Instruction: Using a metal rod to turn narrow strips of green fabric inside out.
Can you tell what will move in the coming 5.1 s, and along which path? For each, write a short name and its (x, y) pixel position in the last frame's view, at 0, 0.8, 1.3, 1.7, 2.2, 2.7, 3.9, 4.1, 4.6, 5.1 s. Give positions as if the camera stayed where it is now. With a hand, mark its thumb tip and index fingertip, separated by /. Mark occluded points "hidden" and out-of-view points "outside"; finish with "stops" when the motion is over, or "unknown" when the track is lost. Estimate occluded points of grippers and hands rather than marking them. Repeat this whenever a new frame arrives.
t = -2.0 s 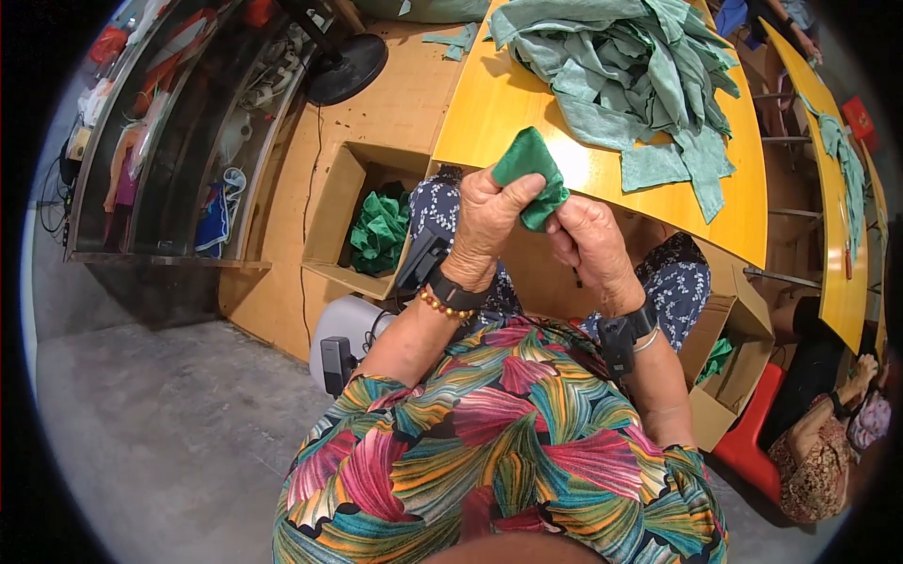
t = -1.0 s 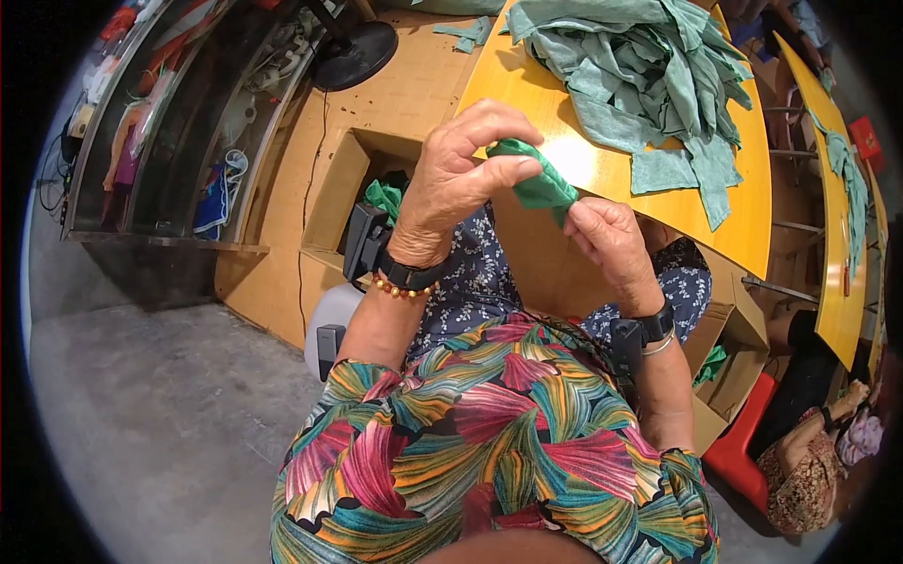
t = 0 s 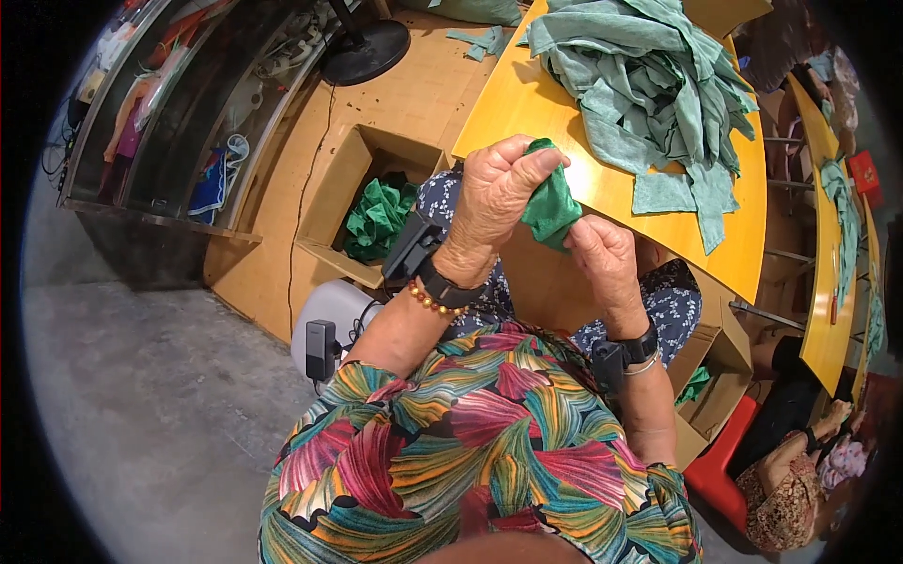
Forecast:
left hand: (554, 153)/(560, 162) (551, 162)/(559, 159) (542, 161)/(555, 159) (544, 166)/(558, 168) (555, 172)/(566, 174) (560, 179)/(568, 184) (558, 173)/(566, 173) (557, 177)/(562, 171) (549, 174)/(552, 171) (535, 159)/(548, 174)

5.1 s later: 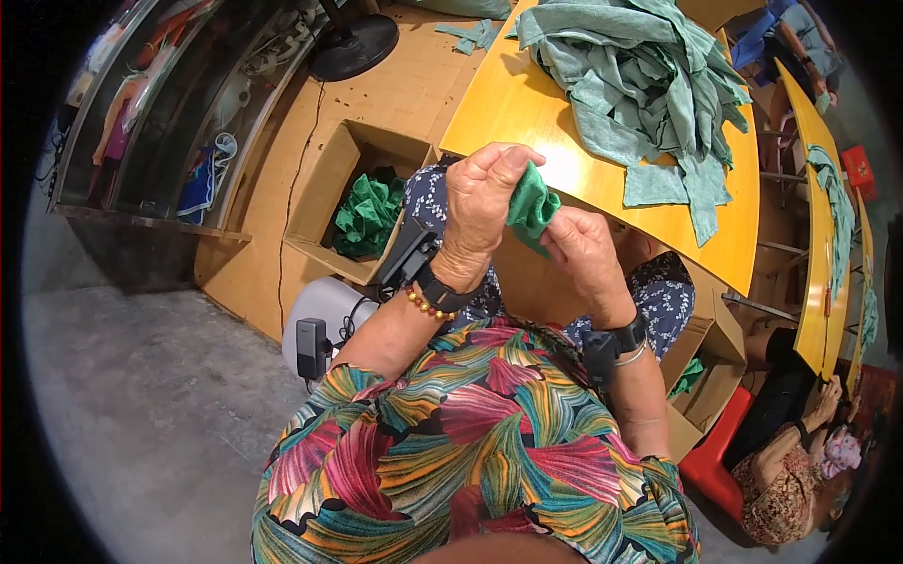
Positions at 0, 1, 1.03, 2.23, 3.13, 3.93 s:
bright green fabric strip: (531, 206) (503, 173) (499, 175) (310, 188) hidden hidden
thin black metal rod: hidden hidden hidden (489, 191) (606, 119) (582, 192)
pale green fabric strip: hidden hidden hidden hidden (608, 130) (581, 207)
left hand: (524, 152)/(538, 168) (484, 130)/(501, 140) (472, 125)/(491, 134) (267, 168)/(278, 167) (325, 182)/(326, 179) (545, 202)/(565, 201)
right hand: (551, 216)/(547, 246) (553, 209)/(559, 234) (559, 213)/(568, 236) (492, 229)/(493, 233) (625, 145)/(631, 134) (577, 226)/(582, 219)

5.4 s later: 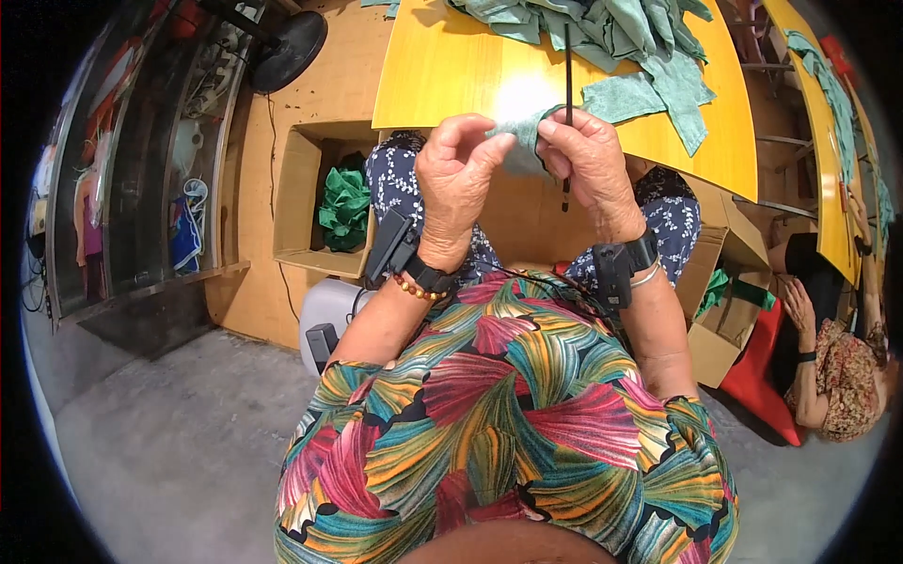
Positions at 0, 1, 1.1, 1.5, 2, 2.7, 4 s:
thin black metal rod: (569, 106) (522, 122) (521, 124) (537, 113) (496, 122) (494, 103) (523, 143)
pale green fabric strip: (522, 142) (526, 147) (527, 147) (528, 159) (509, 144) (505, 167) (469, 157)
left hand: (502, 139)/(485, 126) (507, 151)/(507, 151) (507, 152)/(506, 153) (506, 141)/(509, 146) (502, 150)/(499, 144) (481, 154)/(494, 137) (452, 126)/(460, 113)
right hand: (545, 124)/(543, 134) (529, 153)/(526, 157) (529, 154)/(527, 157) (525, 140)/(521, 147) (512, 151)/(517, 149) (503, 141)/(505, 146) (555, 159)/(555, 162)

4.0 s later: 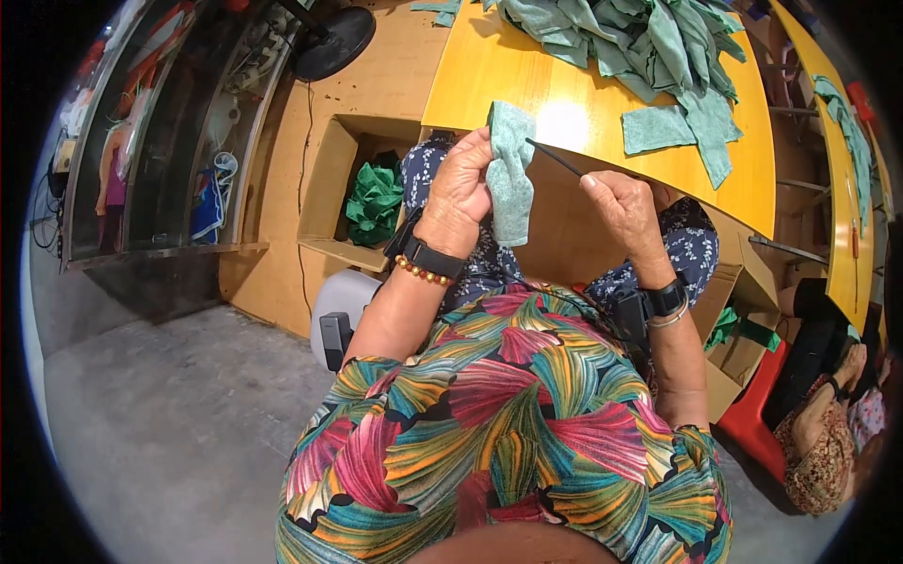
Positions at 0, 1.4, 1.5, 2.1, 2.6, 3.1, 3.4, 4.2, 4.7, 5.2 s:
thin black metal rod: (562, 162) (534, 167) (537, 169) (529, 171) (533, 171) (530, 170) (525, 170) (576, 250) hidden hidden
pale green fabric strip: (509, 169) (507, 165) (498, 162) (500, 165) (498, 167) (495, 167) (499, 165) (526, 158) (515, 136) (512, 129)
left hand: (497, 136)/(506, 125) (494, 145)/(494, 142) (483, 140)/(485, 136) (495, 151)/(495, 144) (485, 151)/(490, 143) (481, 141)/(485, 137) (485, 151)/(486, 141) (503, 145)/(512, 151) (483, 117)/(496, 106) (471, 100)/(487, 113)
right hand: (590, 180)/(589, 184) (561, 181)/(575, 199) (565, 184)/(579, 204) (555, 184)/(573, 200) (555, 184)/(571, 201) (556, 182)/(568, 199) (551, 184)/(565, 200) (531, 172)/(523, 203) (540, 153)/(538, 178) (518, 148)/(519, 169)

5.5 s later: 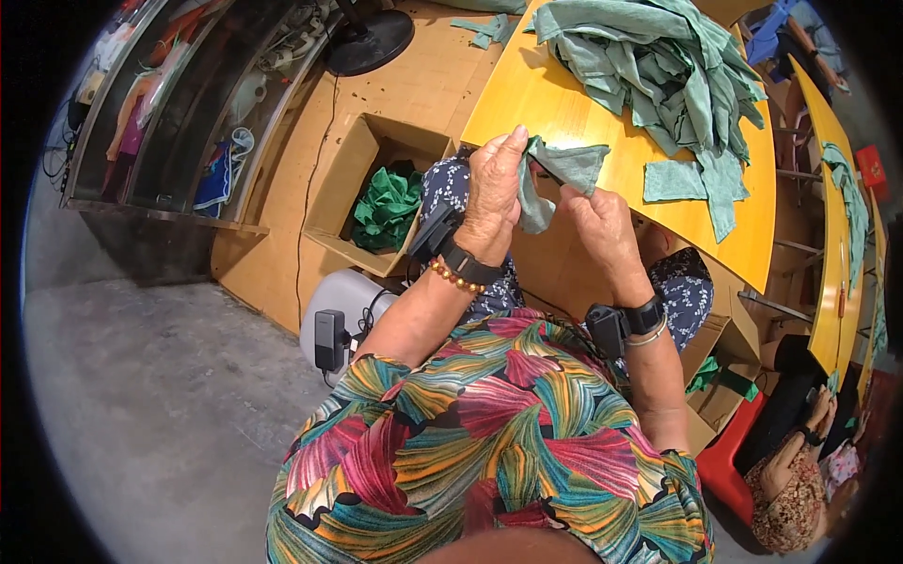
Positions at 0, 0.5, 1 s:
right hand: (571, 186)/(569, 201) (569, 196)/(581, 212) (548, 175)/(544, 192)

